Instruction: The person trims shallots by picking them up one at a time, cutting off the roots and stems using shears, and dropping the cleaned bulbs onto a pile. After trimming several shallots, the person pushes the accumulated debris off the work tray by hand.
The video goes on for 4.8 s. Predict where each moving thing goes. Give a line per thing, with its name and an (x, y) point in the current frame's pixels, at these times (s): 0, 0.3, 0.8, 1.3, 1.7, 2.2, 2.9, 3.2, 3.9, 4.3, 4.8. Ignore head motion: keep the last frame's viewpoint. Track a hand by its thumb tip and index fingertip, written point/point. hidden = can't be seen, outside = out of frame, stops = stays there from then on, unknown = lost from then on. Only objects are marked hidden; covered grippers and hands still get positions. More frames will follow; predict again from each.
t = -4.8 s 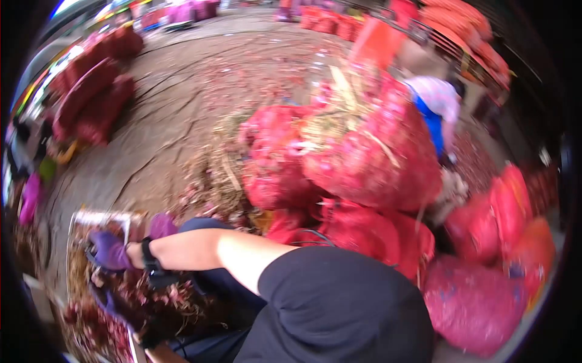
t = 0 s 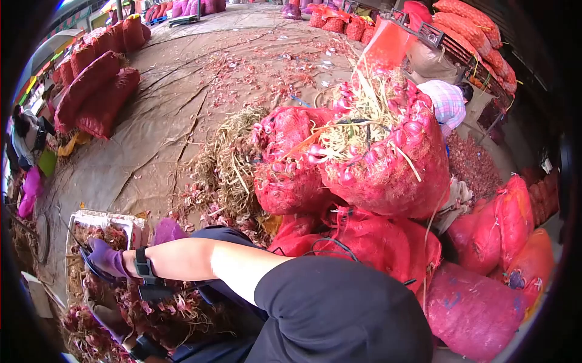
blue-handled metal shears: (84, 250) (84, 267) (88, 266) (79, 253) (73, 248) (85, 272) (90, 271) (91, 272) (91, 265) (93, 267) (90, 272)
small cluster of red shallots: hidden hidden hidden hidden hidden hidden (91, 290) (92, 290) (90, 281) stops
left hand: (104, 292)/(100, 281) (100, 289)/(97, 281) (101, 290)/(95, 283) (103, 287)/(94, 281) (93, 307)/(80, 300) (89, 297)/(82, 287) (97, 288)/(94, 282) (95, 289)/(90, 281) (98, 284)/(92, 273) (99, 284)/(87, 272) (97, 283)/(87, 273)
right hand: (85, 257)/(85, 255) (87, 270)/(84, 260) (86, 273)/(86, 272) (83, 252)/(82, 252) (69, 246)/(67, 241) (94, 278)/(87, 265) (91, 277)/(89, 267) (92, 274)/(87, 264) (94, 274)/(90, 262) (97, 279)/(90, 261) (94, 280)/(88, 266)

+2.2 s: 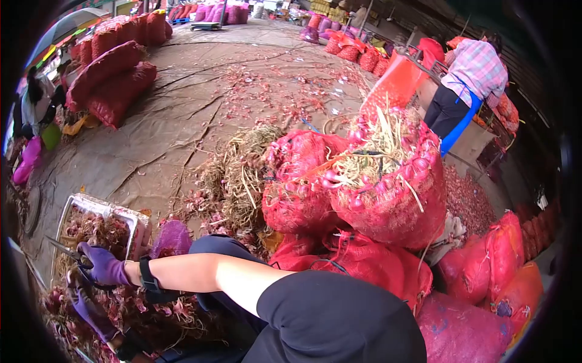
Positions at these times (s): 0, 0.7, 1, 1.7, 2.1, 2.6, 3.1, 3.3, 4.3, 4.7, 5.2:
blue-handled metal shears: (78, 258) (86, 258) (87, 259) (88, 252) (90, 255) (86, 259) (93, 234) (89, 248) (95, 240) (94, 219) (82, 256)
small cluster of red shallots: hidden (83, 278) (83, 277) (84, 269) (84, 266) (84, 270) (79, 275) (89, 268) (94, 261) (79, 274) (85, 271)
left hand: (78, 284)/(72, 272) (89, 277)/(87, 270) (87, 277)/(83, 268) (92, 273)/(87, 261) (94, 273)/(82, 258) (92, 273)/(83, 260) (80, 272)/(73, 264) (95, 268)/(93, 260) (99, 267)/(98, 266) (84, 275)/(84, 272) (94, 271)/(90, 269)
right hand: (88, 266)/(82, 251) (86, 264)/(86, 254) (88, 262)/(84, 251) (90, 262)/(88, 249) (93, 268)/(88, 248) (89, 268)/(86, 253) (91, 244)/(89, 232) (88, 263)/(85, 246) (93, 246)/(91, 237) (83, 231)/(89, 224) (89, 266)/(76, 250)

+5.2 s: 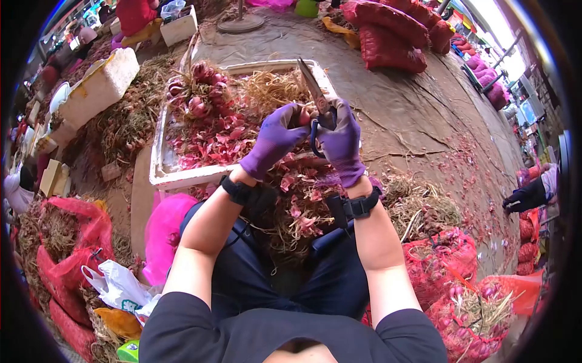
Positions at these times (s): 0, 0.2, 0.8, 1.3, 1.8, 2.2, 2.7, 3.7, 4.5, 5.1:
blue-handled metal shears: (322, 109) (322, 123) (327, 114) (323, 109) (304, 127) (293, 130) (308, 126) (332, 111) (322, 134) (311, 125)
small cluster of red shallots: (305, 115) (303, 115) (301, 105) (286, 107) (243, 98) (250, 98) (271, 106) (306, 122) (284, 105) (274, 99)
left hand: (311, 127)/(308, 121) (306, 113)/(315, 112) (286, 117)/(294, 101) (280, 108)/(287, 100) (232, 88)/(248, 89) (240, 90)/(250, 93) (255, 95)/(276, 99) (306, 130)/(311, 123) (282, 107)/(285, 106) (283, 107)/(281, 105)
right hand: (314, 119)/(326, 101) (316, 114)/(316, 109) (313, 111)/(320, 106) (315, 115)/(323, 109) (292, 128)/(303, 122) (276, 154)/(297, 123) (290, 127)/(300, 133) (319, 113)/(326, 102) (303, 120)/(313, 121) (296, 134)/(315, 124)

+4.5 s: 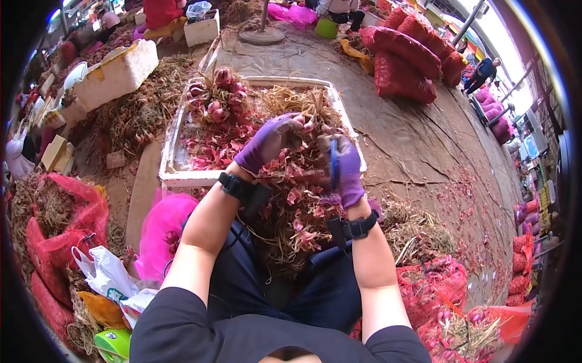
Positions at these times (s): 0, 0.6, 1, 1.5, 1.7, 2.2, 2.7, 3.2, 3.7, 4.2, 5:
blue-handled metal shears: (334, 154) (324, 144) (319, 149) (317, 146) (319, 147) (323, 144) (324, 142) (355, 138) (360, 138) (345, 136) (342, 142)
small cluster of red shallots: (302, 123) (293, 116) (290, 116) (285, 117) (290, 119) (296, 120) (294, 118) (324, 141) (327, 138) (318, 140) (321, 139)
left hand: (300, 124)/(303, 123) (301, 124)/(299, 122) (297, 125)/(292, 116) (289, 123)/(289, 116) (295, 127)/(295, 119) (299, 123)/(296, 115) (299, 126)/(301, 115) (320, 144)/(327, 129) (329, 148)/(335, 129) (320, 158)/(323, 121) (324, 144)/(329, 131)
right hand: (318, 139)/(326, 140) (309, 151)/(327, 144) (315, 154)/(322, 149) (312, 154)/(324, 148) (311, 153)/(325, 145) (314, 148)/(332, 138) (311, 151)/(327, 140) (338, 136)/(340, 129) (342, 140)/(347, 126) (329, 138)/(337, 124) (330, 141)/(338, 127)

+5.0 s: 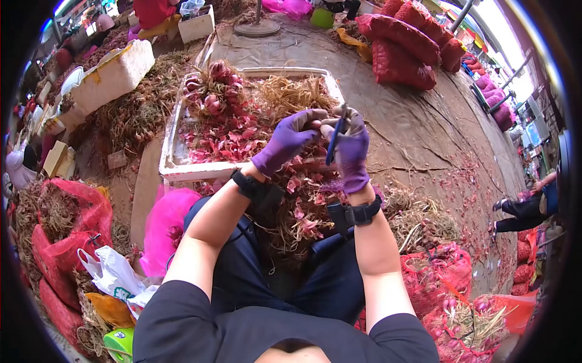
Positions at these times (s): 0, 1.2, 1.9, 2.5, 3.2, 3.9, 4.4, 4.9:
blue-handled metal shears: (339, 127) (344, 119) (339, 124) (342, 114) (347, 128) (347, 125) (333, 125) (361, 125)
small cluster of red shallots: (317, 125) (319, 124) (323, 127) (316, 122) (307, 113) (322, 129) (318, 126) (325, 128)
left hand: (321, 130)/(326, 117) (314, 120)/(325, 109) (328, 130)/(331, 120) (313, 133)/(322, 116) (311, 121)/(315, 107) (320, 140)/(328, 113) stops
right hand: (326, 126)/(334, 112) (335, 125)/(345, 106) (334, 123)/(343, 117) (331, 128)/(340, 119) (337, 121)/(345, 111) (333, 128)/(336, 118) (322, 131)/(329, 119) (347, 125)/(354, 117)

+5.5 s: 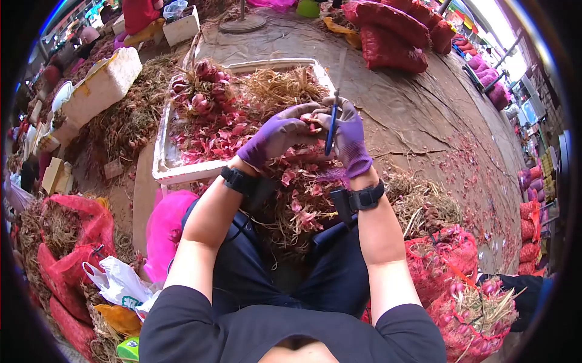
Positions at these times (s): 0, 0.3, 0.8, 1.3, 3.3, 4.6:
blue-handled metal shears: (335, 111) (334, 108) (353, 114) (303, 122) (342, 118) (341, 112)
small cluster of red shallots: (311, 122) (309, 118) (291, 111) (277, 106) (190, 102) hidden
left hand: (307, 124)/(321, 106) (308, 113)/(323, 102) (280, 100)/(302, 91) (274, 97)/(283, 98) (187, 93)/(193, 93) (278, 137)/(284, 124)
right hand: (319, 114)/(324, 101) (319, 112)/(324, 100) (338, 108)/(341, 103) (287, 137)/(308, 118) (341, 105)/(336, 109) (327, 104)/(339, 105)

